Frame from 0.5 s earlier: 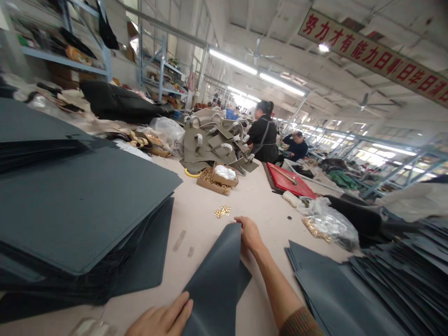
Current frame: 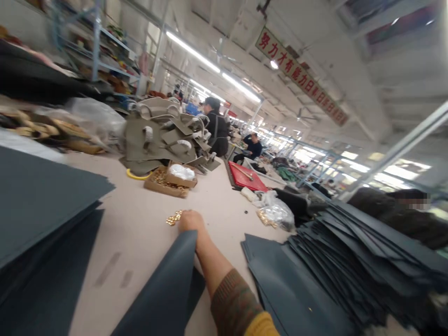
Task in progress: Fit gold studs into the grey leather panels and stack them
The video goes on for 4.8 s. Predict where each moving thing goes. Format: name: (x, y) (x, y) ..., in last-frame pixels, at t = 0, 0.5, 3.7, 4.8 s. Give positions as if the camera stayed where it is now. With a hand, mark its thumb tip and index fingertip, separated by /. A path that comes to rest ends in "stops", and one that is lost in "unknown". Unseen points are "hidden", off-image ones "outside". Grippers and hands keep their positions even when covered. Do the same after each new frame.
right hand: (181, 222)/(185, 220) (194, 249)/(194, 248) (177, 327)/(180, 308) unknown

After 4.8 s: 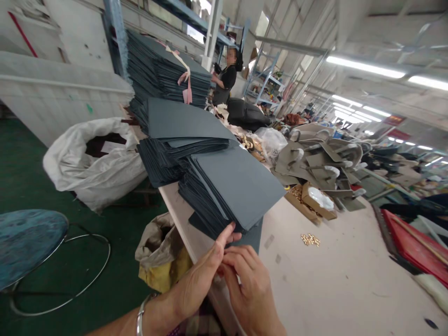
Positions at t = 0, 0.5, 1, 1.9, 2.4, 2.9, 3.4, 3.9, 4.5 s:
grey leather panel: (239, 182) (239, 182) (239, 182) (246, 256) (272, 318) (270, 310) (270, 309) (273, 317) (269, 314)
gold stud: hidden (246, 246) (238, 257) hidden hidden hidden (276, 306) (274, 309) (266, 306)
left hand: (213, 240)/(232, 230) (227, 237)/(240, 238) (236, 253)/(239, 260) (243, 261)/(242, 265) (254, 286)/(247, 275) (233, 267)/(227, 242) (231, 260)/(228, 240) (271, 308)/(265, 296) (264, 293)/(254, 295)
right hand: (226, 263)/(218, 266) (256, 249)/(246, 249) (258, 261)/(250, 263) unknown

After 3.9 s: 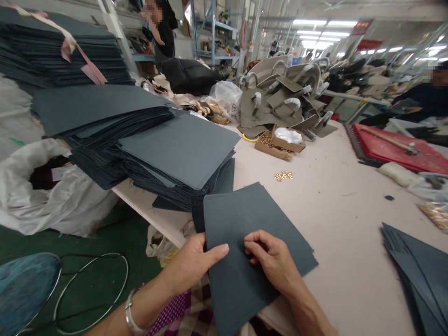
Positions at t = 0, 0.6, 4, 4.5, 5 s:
grey leather panel: (249, 250) (246, 248) (269, 227) (352, 264) outside
gold stud: (245, 244) (237, 245) hidden (324, 263) hidden
left hand: (230, 245)/(232, 238) (227, 236)/(227, 240) unknown
right hand: (247, 242)/(245, 245) (240, 244)/(239, 248) (244, 230)/(248, 226) (408, 268)/(397, 231) (382, 304)/(374, 285)

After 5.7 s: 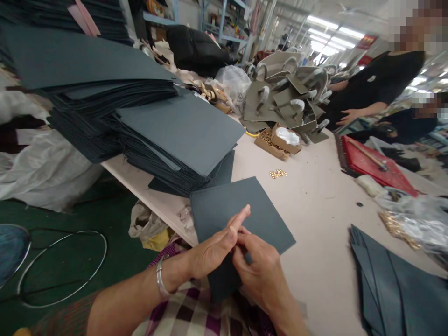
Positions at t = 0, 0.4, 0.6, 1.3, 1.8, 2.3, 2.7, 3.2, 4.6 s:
grey leather panel: (242, 224) (242, 224) (242, 224) (236, 230) (238, 231) (246, 229) (259, 225) hidden (255, 218)
left hand: (231, 228)/(245, 211) (216, 219)/(232, 207) (210, 214)/(228, 203) (193, 226)/(193, 215) (229, 222)/(223, 237) (230, 218)/(234, 219) (217, 236)/(237, 217) unknown
right hand: (239, 248)/(228, 245) (228, 238)/(219, 239) (222, 232)/(214, 229) (242, 219)/(242, 221) (235, 225)/(234, 228) (236, 220)/(240, 221) (273, 196)/(270, 198) (275, 175)/(277, 176) (235, 214)/(234, 216)

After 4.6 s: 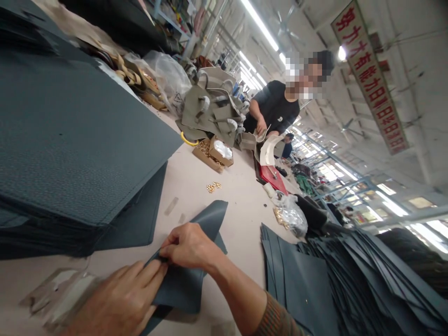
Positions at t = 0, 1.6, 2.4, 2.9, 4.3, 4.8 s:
grey leather panel: (190, 257) (297, 262) stops
grey leather panel: (77, 140) (77, 140) (77, 140) (66, 161) (196, 270) (201, 257)
left hand: (141, 293)/(166, 272) (185, 292)/(204, 251) outside/(105, 249) outside/(71, 257) (132, 311)/(176, 265) (120, 325)/(169, 273)

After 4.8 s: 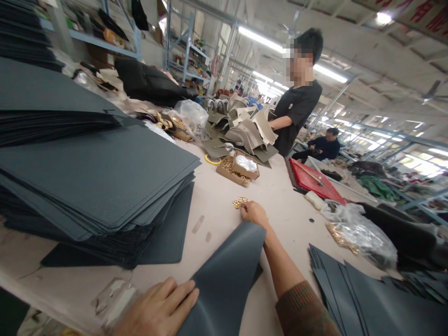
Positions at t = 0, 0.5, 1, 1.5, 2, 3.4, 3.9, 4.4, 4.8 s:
grey leather panel: (227, 280) (222, 288) (214, 298) (206, 312) (199, 301) outside (394, 332) outside outside
gold stud: hidden hidden hidden (194, 286) (192, 286) outside outside outside hidden
right hand: (244, 208)/(242, 207) (241, 204)/(241, 204) (266, 212)/(265, 213) (197, 288)/(193, 293) (195, 286)/(194, 292) outside outside outside (270, 314)/(266, 294)

